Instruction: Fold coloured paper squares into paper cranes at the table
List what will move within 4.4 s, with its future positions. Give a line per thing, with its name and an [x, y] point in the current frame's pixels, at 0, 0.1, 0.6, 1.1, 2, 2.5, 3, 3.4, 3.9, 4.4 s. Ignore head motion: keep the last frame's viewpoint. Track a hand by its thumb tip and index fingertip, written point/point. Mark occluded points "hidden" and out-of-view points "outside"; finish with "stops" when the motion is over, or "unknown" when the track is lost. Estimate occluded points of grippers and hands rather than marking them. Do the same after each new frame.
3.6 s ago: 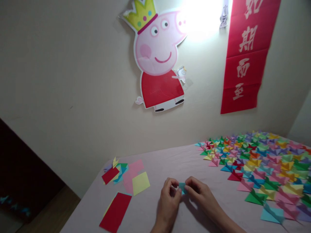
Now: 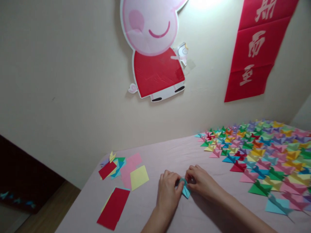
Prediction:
light blue folded paper: [185, 189] [185, 188] [186, 189] [185, 189] [184, 174] stops
left hand: [181, 181]/[182, 185] [180, 180]/[181, 184] [181, 180]/[183, 184] [185, 180]/[185, 182] [189, 176]/[187, 178] [190, 177]/[190, 176] [185, 171]/[186, 178] [184, 170]/[186, 175] [185, 171]/[186, 177] [188, 174]/[185, 178]
right hand: [190, 183]/[187, 184] [190, 183]/[186, 184] [188, 182]/[187, 185] [188, 182]/[187, 183] [187, 173]/[183, 169] [185, 171]/[185, 176] [186, 170]/[189, 174] [187, 166]/[193, 174] [186, 167]/[189, 172] [185, 170]/[189, 175]

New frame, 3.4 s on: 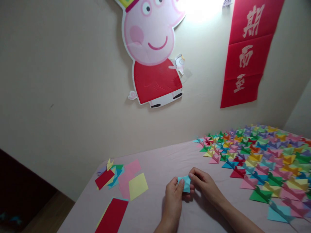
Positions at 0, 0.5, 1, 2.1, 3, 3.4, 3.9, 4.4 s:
light blue folded paper: [185, 184] [185, 184] [185, 184] [191, 191] [193, 198] [192, 198] [190, 197] [189, 196]
left hand: [185, 177]/[187, 183] [185, 179]/[187, 184] [189, 182]/[186, 186] [193, 205]/[195, 196] [185, 196]/[192, 198] [187, 192]/[191, 198] [186, 189]/[188, 194] [185, 194]/[187, 194]
right hand: [188, 173]/[193, 182] [186, 175]/[189, 179] [186, 177]/[190, 183] [203, 200]/[192, 195] [199, 191]/[196, 196] [195, 190]/[195, 194] [192, 192]/[189, 191] [193, 189]/[191, 192]

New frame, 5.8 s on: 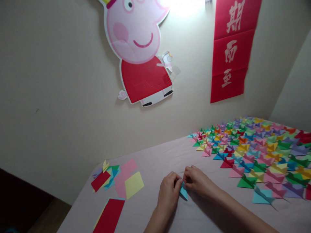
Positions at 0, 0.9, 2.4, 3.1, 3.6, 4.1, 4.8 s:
light blue folded paper: [183, 191] [178, 174] [183, 179] stops
left hand: [181, 181]/[182, 185] [184, 177]/[186, 174] [184, 176]/[190, 185] [180, 173]/[182, 184] [179, 174]/[183, 183] [179, 173]/[181, 184] [179, 174]/[182, 185]
right hand: [186, 183]/[185, 186] [183, 175]/[184, 177] [181, 176]/[180, 177] [181, 171]/[185, 178] [182, 168]/[189, 178] [182, 168]/[189, 178] [181, 169]/[187, 177]

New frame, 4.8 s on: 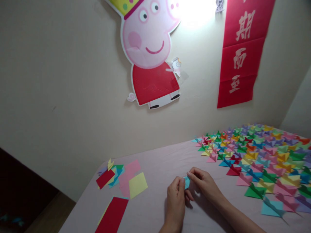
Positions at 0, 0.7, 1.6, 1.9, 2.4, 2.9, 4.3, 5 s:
light blue folded paper: [187, 183] [182, 190] [183, 191] [183, 191] [188, 190] [183, 191] [185, 190] [186, 192]
left hand: [184, 177]/[186, 189] [184, 202]/[182, 186] [190, 218]/[177, 197] [194, 212]/[186, 189] [185, 199]/[189, 196] [183, 196]/[184, 190] [180, 189]/[182, 192] [182, 189]/[185, 192]
right hand: [186, 172]/[192, 181] [187, 181]/[186, 185] [191, 182]/[187, 177] [191, 181]/[186, 177] [192, 179]/[186, 179] [194, 191]/[187, 193] [188, 186]/[189, 190] [186, 186]/[189, 193]

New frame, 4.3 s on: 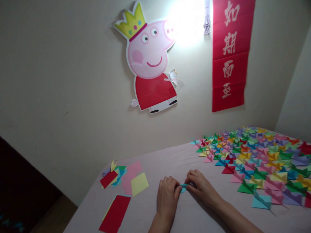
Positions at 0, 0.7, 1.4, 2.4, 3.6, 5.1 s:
light blue folded paper: [183, 188] [184, 189] [179, 180] [182, 182] [180, 183] [179, 180]
left hand: [179, 187]/[180, 189] [181, 186]/[183, 189] [175, 180]/[176, 186] [184, 182]/[183, 187] [182, 180]/[181, 187] [181, 181]/[180, 182]
right hand: [186, 184]/[187, 188] [184, 184]/[187, 190] [183, 178]/[187, 184] [182, 178]/[185, 183] [181, 180]/[184, 183] [181, 182]/[183, 184]

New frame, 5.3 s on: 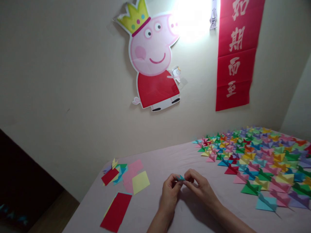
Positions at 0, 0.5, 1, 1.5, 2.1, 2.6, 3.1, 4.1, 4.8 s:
left hand: [184, 180]/[182, 181] [183, 180]/[180, 181] [183, 179]/[181, 181] [182, 179]/[180, 181] [183, 180]/[183, 184] [185, 180]/[185, 184] [186, 182]/[187, 187] [184, 179]/[184, 187] [176, 177]/[177, 178]
right hand: [183, 180]/[186, 184] [183, 181]/[187, 185] [183, 180]/[188, 186] [183, 180]/[187, 185] [183, 177]/[189, 183] [184, 176]/[189, 182] [185, 177]/[188, 181] [185, 176]/[190, 182] [186, 174]/[187, 176]

